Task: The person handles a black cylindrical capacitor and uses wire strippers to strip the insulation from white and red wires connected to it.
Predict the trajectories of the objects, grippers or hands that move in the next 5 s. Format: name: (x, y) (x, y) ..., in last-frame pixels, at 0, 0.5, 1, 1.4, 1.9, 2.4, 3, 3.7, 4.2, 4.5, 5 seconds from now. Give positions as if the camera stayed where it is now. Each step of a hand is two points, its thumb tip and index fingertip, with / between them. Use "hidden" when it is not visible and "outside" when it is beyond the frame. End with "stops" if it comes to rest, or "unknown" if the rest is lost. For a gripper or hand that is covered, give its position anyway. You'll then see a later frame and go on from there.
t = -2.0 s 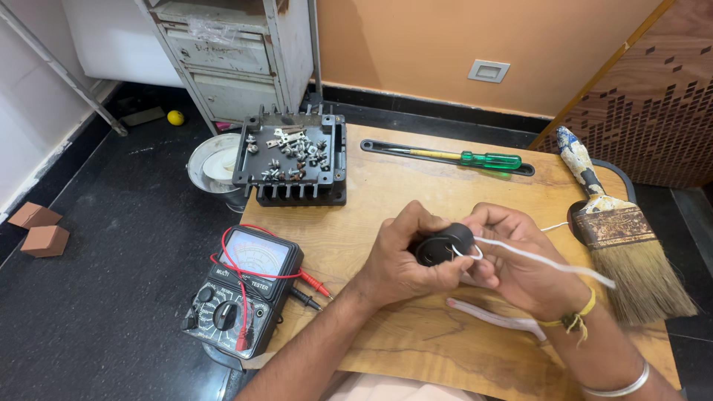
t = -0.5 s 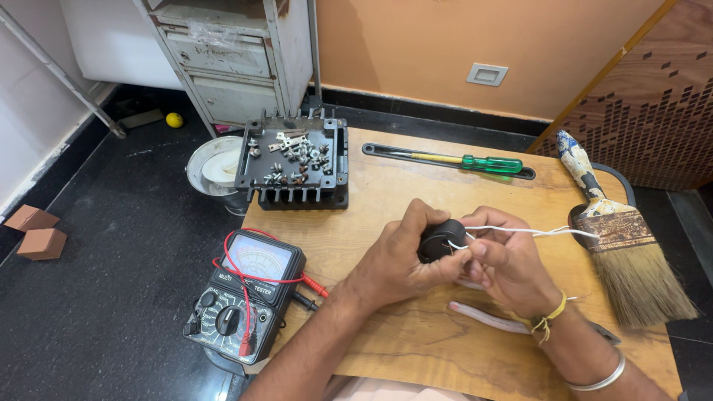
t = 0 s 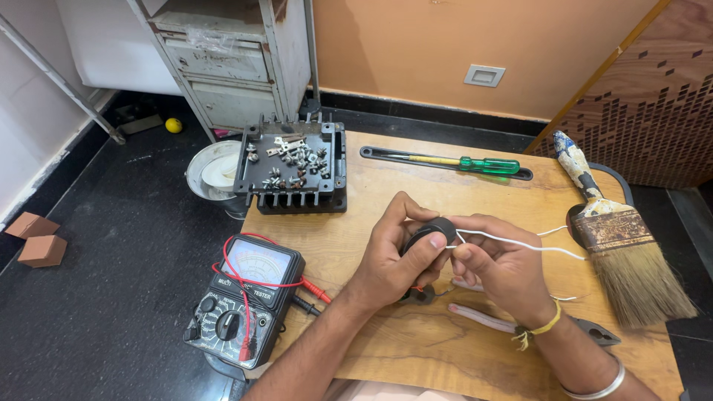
black cylindrical capacitor assembly: (432, 236) (441, 247) (444, 251) (444, 256) (444, 262) (433, 243) (441, 262) (443, 260) (447, 258) (452, 251) (438, 232)
white insulated wire: (507, 241) (502, 291) (513, 280) (506, 304) (474, 218) (511, 238) (511, 282) (533, 272) (536, 273) (534, 252) (466, 192)
left hand: (435, 239)/(428, 226) (437, 249)/(433, 233) (436, 241)/(438, 235) (442, 246)/(443, 239) (435, 245)/(442, 244) (433, 251)/(424, 233) (440, 271)/(438, 249) (444, 272)/(438, 244) (446, 269)/(443, 244) (459, 263)/(466, 242) (452, 201)/(456, 192)
right hand: (460, 248)/(449, 223) (453, 275)/(450, 246) (455, 276)/(454, 252) (459, 279)/(450, 257) (468, 250)/(463, 257) (470, 263)/(451, 228) (462, 275)/(449, 262) (468, 277)/(463, 262) (473, 273)/(470, 254) (475, 264)/(466, 247) (449, 208)/(450, 197)

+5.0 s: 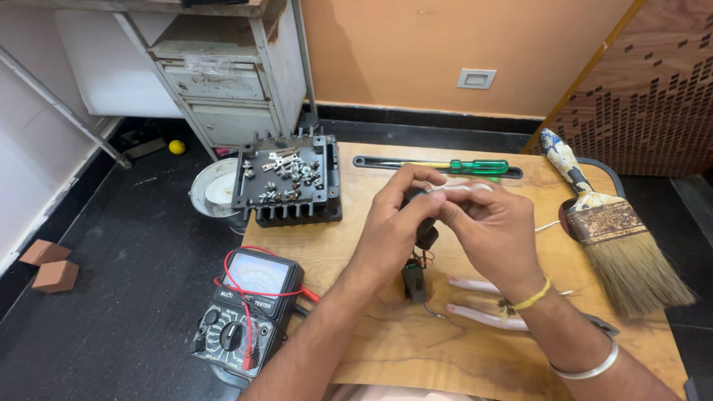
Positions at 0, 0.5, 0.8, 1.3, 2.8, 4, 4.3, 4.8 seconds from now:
black cylindrical capacitor assembly: (424, 228) (411, 221) (411, 223) (406, 222) (414, 209) (420, 209) (418, 210) (423, 214)
pliers with pink handles: (515, 316) (515, 316) (515, 316) (515, 316) (515, 316) (515, 316) (645, 286) (503, 201)
white insulated wire: (448, 188) (401, 172) (402, 175) (398, 174) (392, 166) (391, 167) (396, 169) (404, 167)
left hand: (434, 197)/(439, 189) (400, 177)/(410, 178) (401, 180)/(410, 178) (395, 181)/(398, 180) (395, 172)/(403, 169) (397, 176)/(402, 173) (399, 175)/(403, 177) (407, 178)/(409, 181)
right hand: (433, 204)/(434, 194) (411, 193)/(407, 191) (416, 194)/(417, 180) (406, 193)/(407, 190) (468, 175)/(463, 168) (507, 329)/(492, 270) (617, 281)/(604, 245) (571, 173)/(548, 127)

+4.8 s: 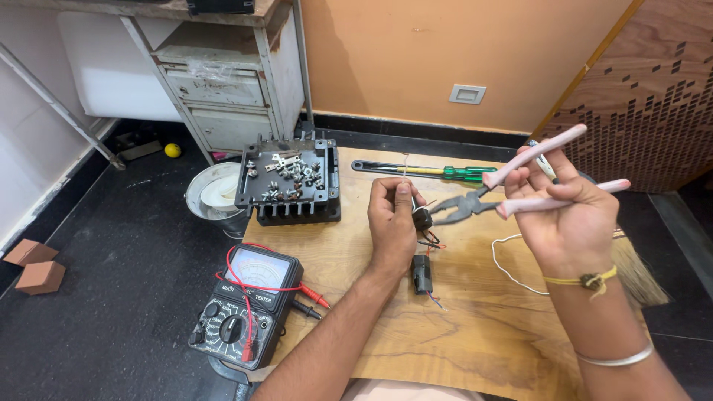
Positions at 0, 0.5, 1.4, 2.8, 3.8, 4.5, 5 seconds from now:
pliers with pink handles: (499, 196) (490, 194) (480, 246) (510, 231) (508, 289) (515, 277) (515, 277)
white insulated wire: (404, 174) (405, 173) (393, 163) (389, 163) (408, 179) (445, 198) (445, 194)
left hand: (406, 184)/(408, 187) (408, 184)/(413, 190) (398, 176)/(409, 188) (393, 175)/(400, 183) (403, 187)/(413, 194) (429, 203)/(430, 205) (429, 198)/(427, 201)
right hand: (556, 182)/(537, 141) (557, 187)/(558, 158) (568, 253)/(566, 230) (581, 226)/(595, 177) (470, 326)/(461, 279) (491, 220)/(420, 230) (510, 209)/(423, 227)

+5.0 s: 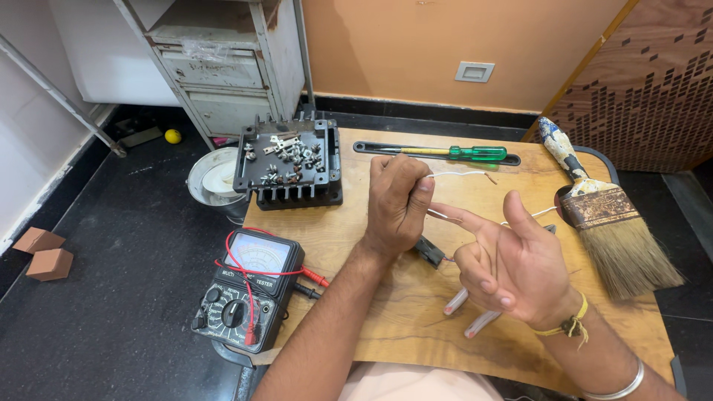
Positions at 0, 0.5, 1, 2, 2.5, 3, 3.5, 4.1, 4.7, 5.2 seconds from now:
black cylindrical capacitor assembly: hidden hidden (416, 186) (429, 197) (431, 195) (432, 195) (428, 193) hidden hidden hidden
white insulated wire: (448, 173) (450, 175) (407, 155) (410, 159) (407, 156) (407, 167) (407, 161) (431, 162) (438, 160) (441, 165)
left hand: (431, 177)/(429, 180) (433, 177)/(433, 182) (404, 163)/(413, 167) (416, 172)/(444, 185) (412, 172)/(439, 187) (412, 174)/(444, 179) (414, 171)/(435, 173) (422, 160)/(427, 159) (420, 158)/(423, 156) (427, 161)/(427, 160)
right hand: (516, 187)/(425, 208) (506, 188)/(421, 205) (480, 205)/(435, 209) (460, 186)/(459, 185) (446, 189)/(452, 192) (443, 191)/(452, 192) (440, 197)/(446, 191) (476, 181)/(428, 182) (491, 168)/(429, 182) (482, 172)/(426, 182)

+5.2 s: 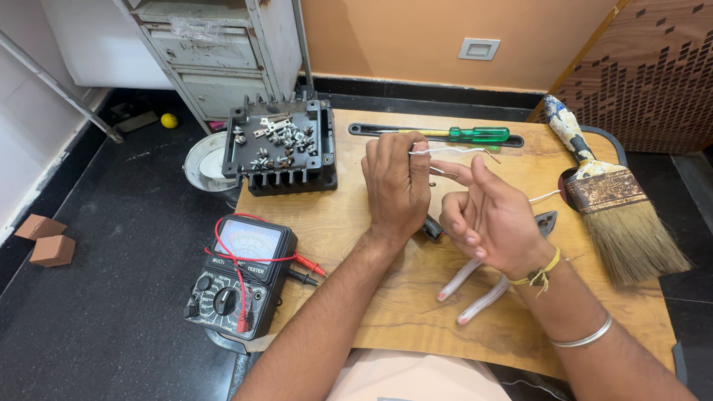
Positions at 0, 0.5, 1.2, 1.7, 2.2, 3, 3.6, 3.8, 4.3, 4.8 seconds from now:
black cylindrical capacitor assembly: hidden (420, 162) (414, 158) (412, 157) (412, 158) (408, 157) (434, 185) (424, 177) (434, 198) (438, 199)
white insulated wire: (440, 149) (416, 150) (409, 146) (396, 153) (398, 151) (399, 142) (412, 146) (391, 136) (425, 128) (405, 132)
left hand: (424, 145)/(425, 144) (408, 146)/(422, 150) (397, 142)/(416, 146) (398, 143)/(413, 144) (397, 140)/(413, 143) (393, 139)/(411, 145) (424, 147)/(447, 167) (405, 145)/(430, 155) (423, 170)/(429, 163) (431, 199)/(447, 181)
right hand: (484, 155)/(424, 168) (457, 172)/(423, 168) (456, 174)/(417, 169) (488, 160)/(417, 164) (494, 158)/(416, 165) (487, 160)/(434, 157) (425, 126)/(413, 99) (447, 168)/(454, 168) (445, 186)/(448, 164) (502, 295)/(493, 251)

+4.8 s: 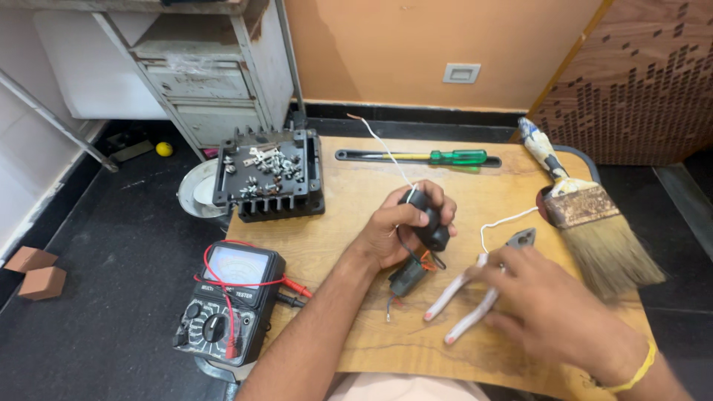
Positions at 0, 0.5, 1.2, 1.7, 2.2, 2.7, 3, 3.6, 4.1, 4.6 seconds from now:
black cylindrical capacitor assembly: (426, 221) (419, 228) (429, 241) (430, 245) (430, 244) (434, 245) (436, 245) (434, 243) (437, 243) (442, 218)
pliers with pink handles: (495, 271) (520, 278) (524, 164) (519, 163) (526, 175) (586, 117) (579, 112) (522, 167) (533, 177) (540, 170)
white insulated wire: (393, 159) (405, 157) (442, 164) (449, 165) (456, 165) (474, 186) (473, 185) (467, 173) (492, 194) (500, 163)
left hand: (419, 221)/(434, 204) (403, 221)/(422, 198) (413, 231)/(440, 211) (416, 237)/(446, 216) (417, 237)/(443, 218) (429, 241)/(448, 224) (432, 243)/(450, 226) (426, 240)/(446, 223) (433, 237)/(453, 219) (426, 204)/(441, 185)
right hand: (492, 312)/(482, 270) (491, 299)/(483, 270) (572, 133)/(539, 118) (569, 129)/(541, 120) (583, 125)/(553, 131) (697, 54)/(647, 46) (675, 40)/(626, 45) (581, 113)/(546, 112) (608, 108)/(563, 126) (625, 130)/(573, 139)

